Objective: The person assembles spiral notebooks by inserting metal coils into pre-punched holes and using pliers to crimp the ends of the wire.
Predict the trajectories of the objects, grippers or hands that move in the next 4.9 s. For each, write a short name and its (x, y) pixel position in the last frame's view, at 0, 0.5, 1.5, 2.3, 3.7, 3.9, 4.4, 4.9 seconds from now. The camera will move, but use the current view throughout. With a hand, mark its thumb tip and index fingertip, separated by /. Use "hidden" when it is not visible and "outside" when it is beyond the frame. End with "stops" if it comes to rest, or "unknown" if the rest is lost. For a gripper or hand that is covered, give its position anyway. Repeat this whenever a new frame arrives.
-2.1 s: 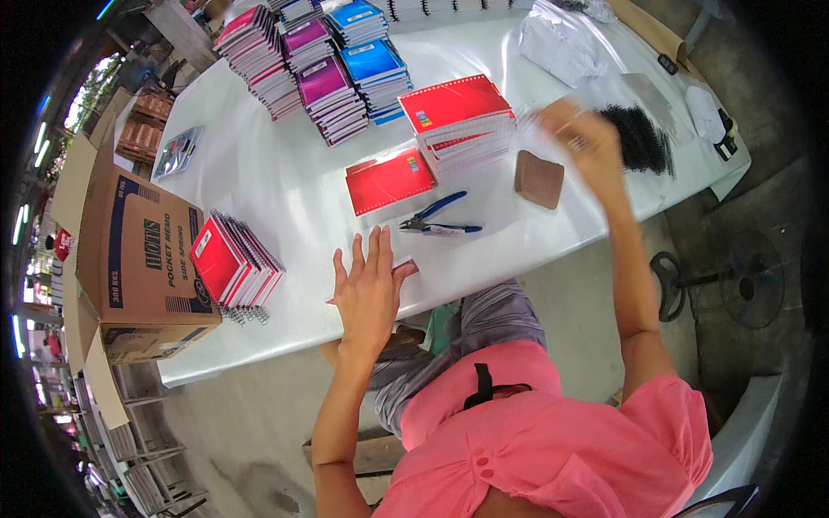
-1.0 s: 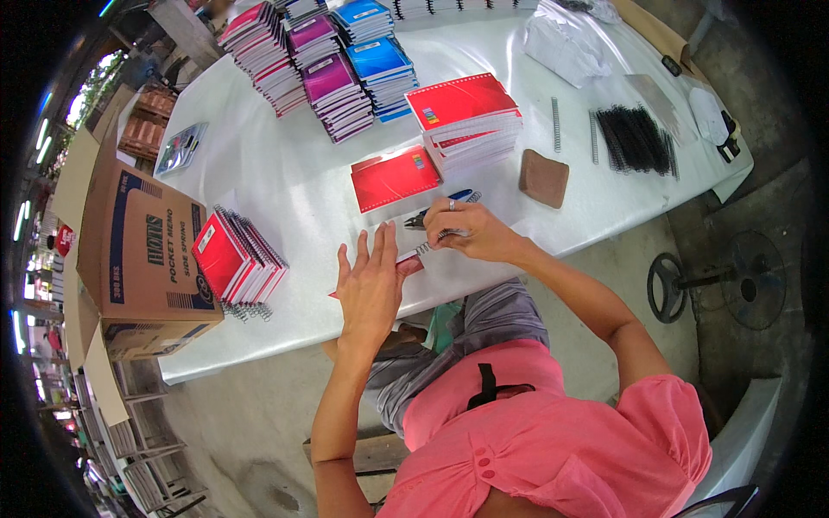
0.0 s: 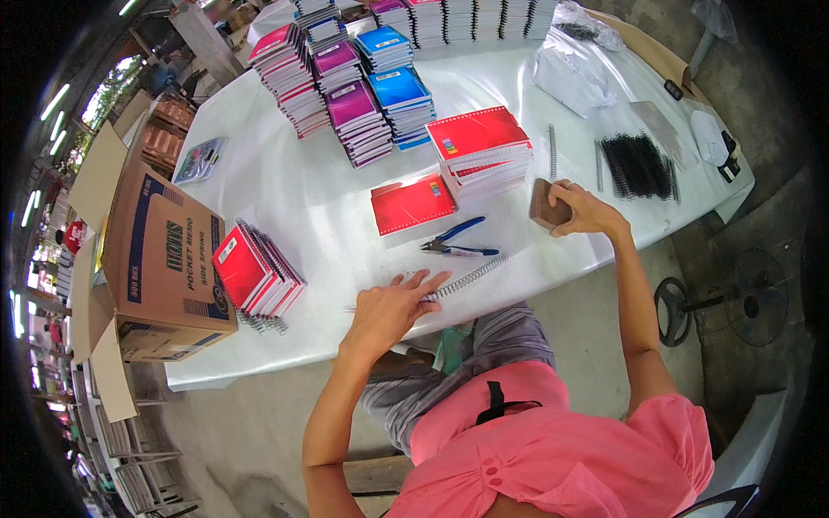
red pocket notebook: (399, 300) (388, 314) (403, 304) (398, 299) (369, 274) (366, 290) (366, 280) (374, 275)
black spiral coil: (464, 278) (470, 298) (458, 282) (419, 287) (374, 275) (367, 293) (369, 283) (378, 276)
brown square pad: (549, 206) (519, 221) (434, 278) (401, 278) (575, 199) stops
left hand: (437, 310)/(446, 268) (415, 323)/(406, 274) (419, 310)/(386, 245) (394, 302)/(337, 253) (373, 298)/(345, 266) (371, 300)/(341, 268) (369, 300)/(354, 272) (376, 297)/(355, 268)
right hand: (559, 236)/(561, 206) (537, 256)/(522, 219) (453, 288)/(419, 280) (424, 271)/(400, 269) (441, 270)/(432, 251) (389, 285)/(374, 270) (404, 270)/(400, 253) (457, 259)/(453, 231)

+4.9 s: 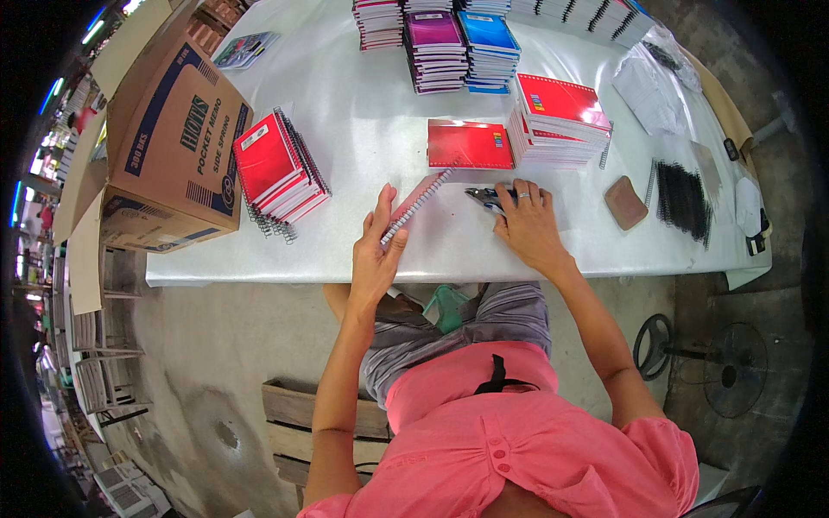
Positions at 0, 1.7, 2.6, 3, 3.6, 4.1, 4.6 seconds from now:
red pocket notebook: (413, 205) (324, 137) (261, 161) stops
red pocket notebook: (470, 145) (470, 145) (470, 145) (470, 143) (437, 177) (429, 227) (437, 236)
black spiral coil: (416, 207) (331, 131) (287, 146) (295, 143) (287, 145) stops
blue-handled pliers: (494, 198) (446, 193) (501, 201) (550, 195) stops
left hand: (408, 228)/(393, 192) (328, 162)/(308, 127) (248, 147)/(227, 143) (256, 143)/(233, 131) (444, 224)/(442, 172) (423, 235)/(381, 179) (457, 237)/(462, 191)
right hand: (496, 216)/(501, 188) (453, 205)/(449, 188) (504, 207)/(508, 179) (461, 174)/(451, 146) (456, 180)/(460, 174) (447, 235)/(453, 220) (504, 224)/(508, 204)

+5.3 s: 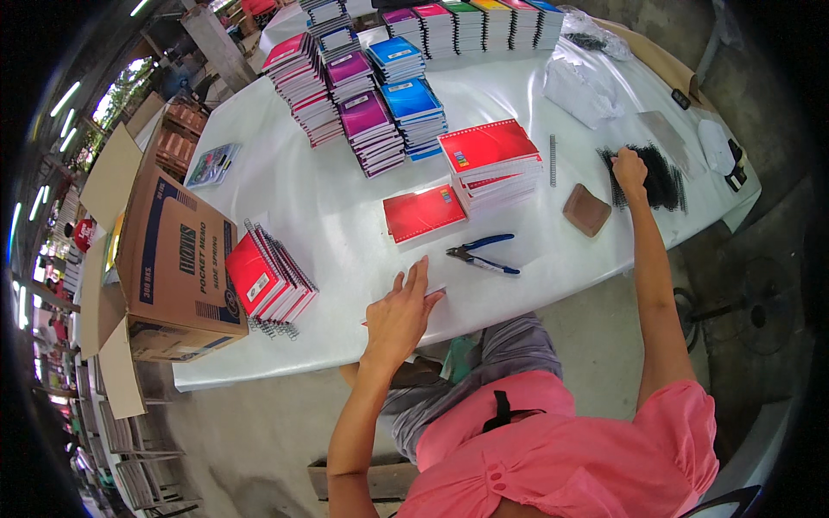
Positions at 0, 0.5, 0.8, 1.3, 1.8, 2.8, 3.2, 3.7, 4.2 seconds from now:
red pocket notebook: (414, 303) (424, 294) (430, 290) (427, 291) (417, 301) (409, 311) (404, 300) (409, 295) (395, 294)
black spiral coil: (623, 158) (538, 182) (491, 258) (477, 267) (471, 289) (475, 300) (479, 294) (459, 283) (448, 280)
brown square pad: (587, 210) (587, 210) (587, 210) (587, 210) (587, 210) (456, 289) (447, 273) (432, 271) (414, 278)
left hand: (439, 295)/(423, 256) (439, 290)/(425, 250) (441, 286)/(427, 249) (439, 286)/(428, 248) (439, 299)/(443, 270) (433, 321)/(406, 249) (429, 313)/(402, 240) (419, 302)/(394, 241) (411, 295)/(353, 243)
right hand: (612, 157)/(620, 158) (552, 201)/(536, 183) (465, 267)/(455, 257) (456, 276)/(449, 272) (466, 284)/(472, 277) (473, 300)/(443, 293) (467, 281)/(434, 273) (462, 263)/(434, 259) (442, 280)/(422, 268)

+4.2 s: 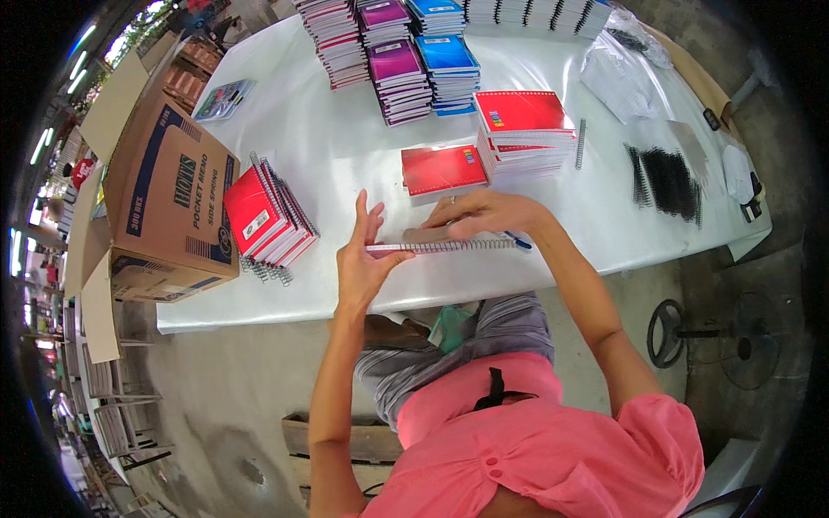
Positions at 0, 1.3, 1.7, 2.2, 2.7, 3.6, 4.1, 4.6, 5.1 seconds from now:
red pocket notebook: (404, 250) (424, 238) (420, 248) (390, 217) (376, 218) (262, 181) (255, 215) (251, 205) (251, 205)
red pocket notebook: (443, 170) (443, 170) (443, 170) (443, 170) (443, 170) (443, 170) (443, 170) (443, 171) (396, 204)
black spiral coil: (456, 245) (425, 226) (422, 241) (394, 220) (389, 220) (248, 172) (275, 197) stops
blue-handled pliers: (513, 237) (513, 237) (513, 237) (452, 258) (421, 271) (475, 225) stops
brown square pad: (429, 234) (613, 214) stops
left hand: (414, 255)/(360, 193) (406, 250)/(387, 206) (408, 254)/(406, 221) (392, 243)/(377, 209) (382, 250)/(369, 210) (211, 212)/(219, 160) (238, 212)/(226, 199) (224, 192)/(208, 161) (431, 251)/(415, 199)
right hand: (452, 243)/(430, 228) (524, 217)/(520, 192) (441, 234)/(447, 212) (456, 279)/(453, 245) (426, 284)/(421, 270) (346, 221)/(347, 143) (328, 185)/(303, 179) (444, 198)/(437, 179) (425, 196)/(427, 206)

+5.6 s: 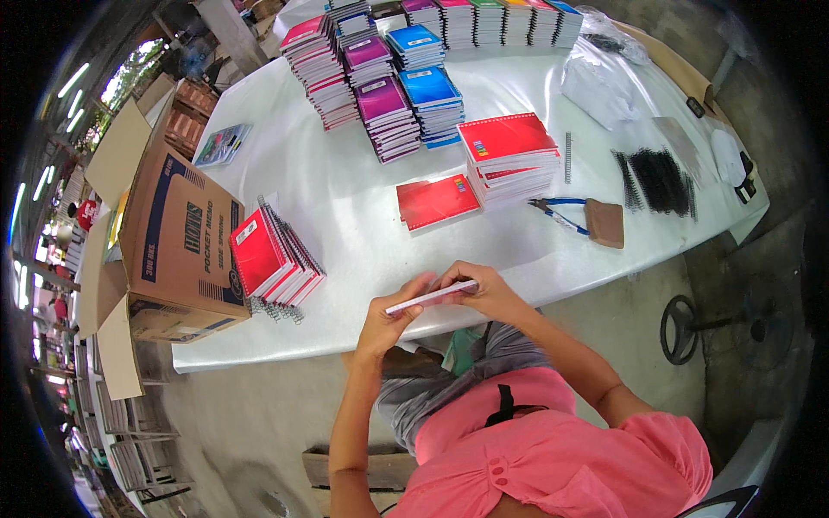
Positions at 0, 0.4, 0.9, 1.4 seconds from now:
red pocket notebook: (431, 298) (443, 292) (468, 285) (464, 284)
left hand: (430, 318)/(432, 281) (449, 303)/(405, 231) (449, 287)/(455, 246) (444, 287)/(448, 241)
right hand: (446, 309)/(440, 290) (442, 299)/(446, 285) (620, 155)/(624, 157) (624, 153)/(626, 148)

